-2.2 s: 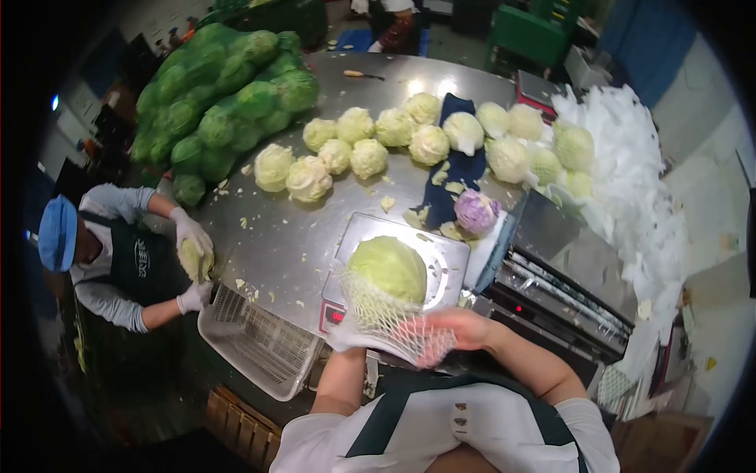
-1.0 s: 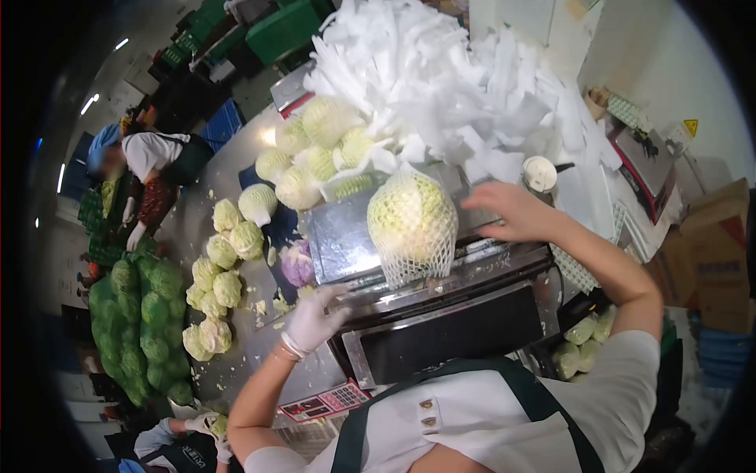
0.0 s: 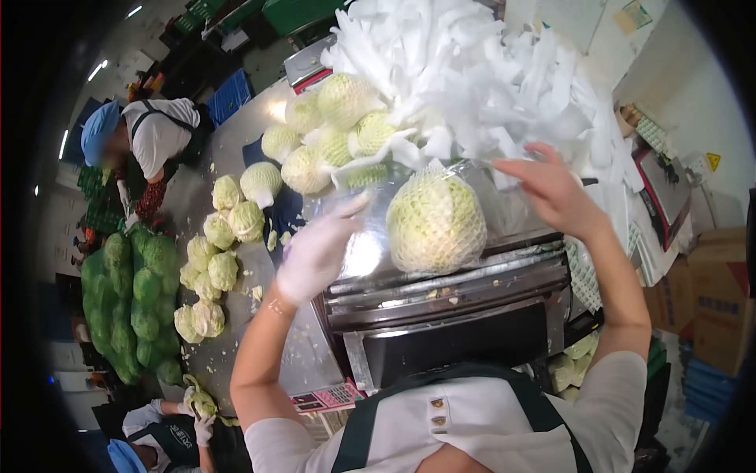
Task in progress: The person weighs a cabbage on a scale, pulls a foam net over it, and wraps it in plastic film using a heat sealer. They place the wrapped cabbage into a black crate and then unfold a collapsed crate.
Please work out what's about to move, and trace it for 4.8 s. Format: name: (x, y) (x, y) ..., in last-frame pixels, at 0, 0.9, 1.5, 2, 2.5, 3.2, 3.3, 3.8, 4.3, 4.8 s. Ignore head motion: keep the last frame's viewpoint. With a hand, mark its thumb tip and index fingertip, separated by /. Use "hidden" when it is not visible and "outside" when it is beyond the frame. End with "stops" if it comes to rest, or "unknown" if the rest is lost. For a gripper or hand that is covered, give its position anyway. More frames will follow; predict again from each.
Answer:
pale green cabbage: (436, 222) (444, 363) (427, 397) (445, 407) (447, 441) (578, 388) (585, 390) (609, 406) stops
white foam net: (436, 225) (445, 360) (434, 395) (447, 407) (445, 438) (578, 387) (585, 389) (609, 406) stops
clear plastic film sheet: (435, 213) (467, 343) (468, 387) (482, 419) (439, 430) (576, 382) (583, 385) (609, 406) stops
black crate of cabbages: (581, 362) (581, 362) (581, 362) (581, 362) (581, 362) (581, 362) (581, 362) (588, 388) (586, 393) (561, 472)
left hand: (354, 240)/(366, 228) (382, 394)/(399, 386) (416, 390)/(430, 391) (464, 383)/(481, 400) outside/(511, 467) (610, 409)/(605, 412) (616, 409)/(612, 412) (600, 333)/(599, 317) (609, 356)/(601, 355) (602, 467)/(604, 458)
right hand: (524, 195)/(500, 180) (507, 387)/(498, 380) (510, 378)/(507, 388) (567, 467)/(557, 469) (477, 434)/(472, 425) (597, 442)/(597, 431) (607, 440)/(603, 432) (609, 446)/(607, 449) (610, 446)/(602, 444) outside

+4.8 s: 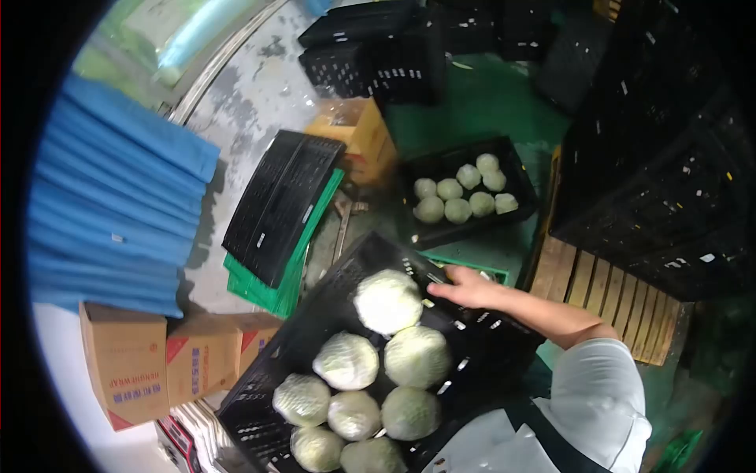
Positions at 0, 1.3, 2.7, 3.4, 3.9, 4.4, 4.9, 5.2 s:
black crate of cabbages: (378, 372) (464, 176) (451, 193) stops
black collapsible crate: hidden (350, 339) (281, 440) (299, 426) (274, 453) outside outside (272, 451)
left hand: outside/(271, 472) (403, 225)/(394, 223) (311, 433)/(299, 424) (337, 454)/(334, 447) outside outside outside outside
right hand: (430, 287)/(440, 278) (546, 179)/(551, 174) (255, 421)/(251, 413) (332, 412)/(322, 395) (314, 382)/(298, 367) outside/(310, 466) outside (319, 415)/(299, 405)

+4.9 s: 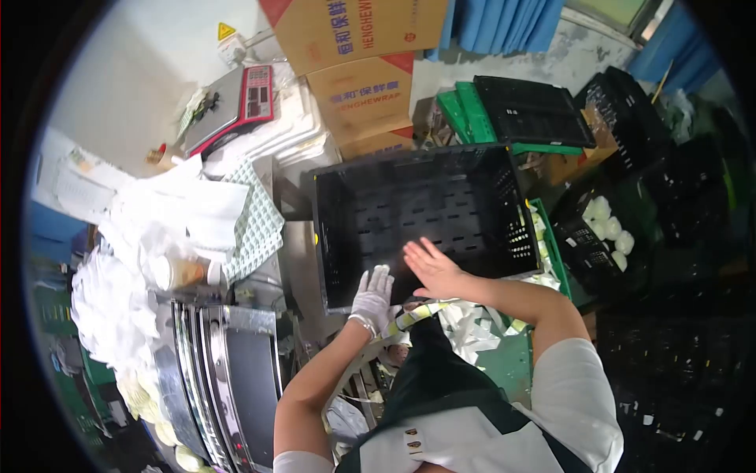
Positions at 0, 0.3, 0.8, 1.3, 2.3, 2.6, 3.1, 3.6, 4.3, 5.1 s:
black collapsible crate: (423, 225) (422, 230) (431, 219) (403, 221) stops
white foam net: hidden hidden hidden hidden hidden hidden (124, 418) outside outside (243, 471)
left hand: (398, 307)/(388, 276) (343, 270)/(339, 243) (365, 243)/(369, 225) (395, 305)/(393, 289) outside outside outside outside outside outside
right hand: (417, 293)/(409, 256) (499, 236)/(490, 214) (514, 235)/(508, 218) (445, 240)/(438, 230) (194, 471)/(191, 463) (167, 430)/(168, 437) (124, 446)/(113, 432) outside outside (206, 447)/(214, 458)

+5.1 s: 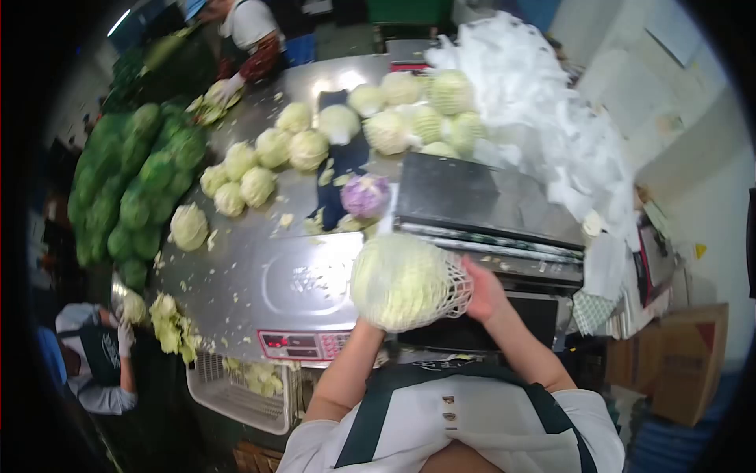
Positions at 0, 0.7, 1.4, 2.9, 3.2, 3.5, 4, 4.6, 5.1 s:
pale green cabbage: (399, 281) (514, 201) (514, 201) (434, 363) (449, 368) (473, 384) (488, 374) (538, 372) hidden
white foam net: (411, 283) (507, 205) (507, 205) (436, 363) (449, 368) (473, 384) (488, 374) (538, 372) hidden
clear plastic film sheet: hidden (507, 246) (551, 202) (453, 363) (459, 368) (511, 369) (488, 374) (538, 372) hidden
left hand: (375, 257)/(405, 245) (470, 232)/(464, 226) (497, 153)/(492, 156) (419, 367)/(426, 366) (456, 343)/(473, 349) (486, 364)/(501, 359) (528, 349)/(534, 342) (508, 349)/(506, 345) (402, 326)/(403, 316)
right hand: (465, 256)/(443, 257) (571, 250)/(565, 235) (628, 210)/(624, 207) (511, 358)/(509, 366) (523, 368)/(521, 378) (581, 311)/(577, 313) (519, 357)/(508, 353) (572, 354)/(576, 355) (597, 155)/(594, 157)

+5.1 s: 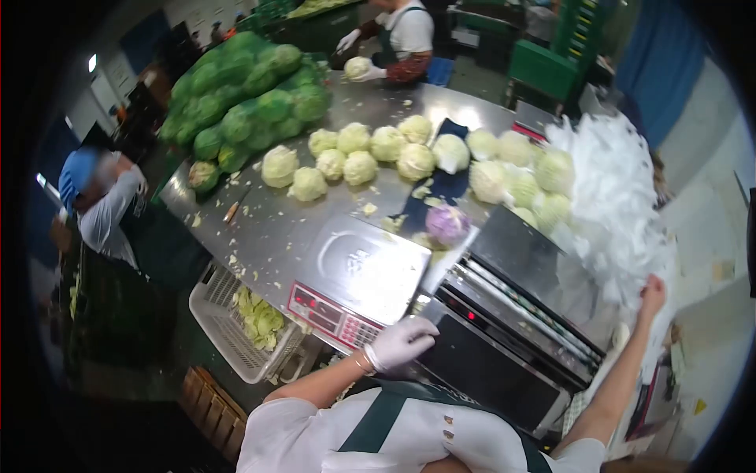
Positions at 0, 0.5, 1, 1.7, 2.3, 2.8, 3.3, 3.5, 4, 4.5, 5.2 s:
pale green cabbage: (280, 167) (280, 167) (275, 168) (284, 219) (358, 256) (334, 250) (334, 250) (334, 250) (414, 308) (573, 282) (565, 281)
white foam net: hidden (613, 150) (577, 186) (580, 216) (592, 277) (425, 313) (340, 262) (335, 303) (420, 321) (561, 288) (562, 289)
left hand: (430, 340)/(435, 332) (315, 176)/(287, 167) (281, 164)/(257, 164) (251, 218)/(270, 210) (386, 277)/(390, 235) (358, 292)/(377, 287) (323, 261)/(341, 256) (314, 269)/(338, 266) (401, 285)/(421, 286) (545, 275)/(551, 284) (493, 298)/(494, 300)
right hand: (652, 276)/(649, 278) (626, 155)/(625, 156) (605, 186)/(605, 187) (609, 214)/(611, 202) (550, 279)/(536, 266) (418, 320)/(418, 310) (378, 249)/(377, 239) (375, 305)/(367, 293) (457, 316)/(446, 308) (579, 294)/(596, 276) (573, 355)/(569, 356)

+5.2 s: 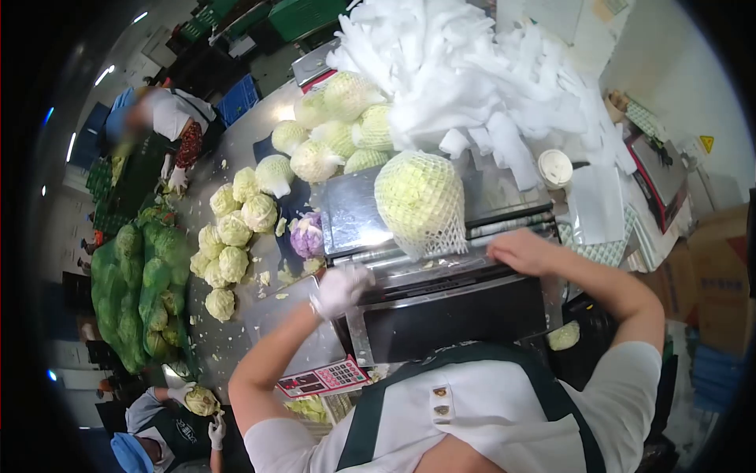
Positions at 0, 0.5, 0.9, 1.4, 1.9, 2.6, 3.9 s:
pale green cabbage: (418, 197) (417, 192) (425, 269) (440, 340) (458, 359) (440, 374) (572, 368)
white foam net: (422, 208) (418, 196) (426, 271) (440, 339) (458, 359) (440, 374) (572, 368)
clear plastic film sheet: (428, 260) (421, 198) (432, 267) (461, 326) (465, 354) (472, 367) (572, 368)
left hand: (365, 282)/(369, 282) (367, 206)/(379, 168) (394, 322)/(386, 231) (375, 390)/(384, 383) (409, 376)/(418, 373) (428, 368)/(443, 361) (462, 365)/(463, 358)
right hand: (497, 254)/(495, 257) (464, 178)/(438, 153) (473, 283)/(442, 213) (485, 360)/(482, 354) (507, 346)/(508, 358) (475, 407)/(485, 416) (606, 330)/(608, 326)

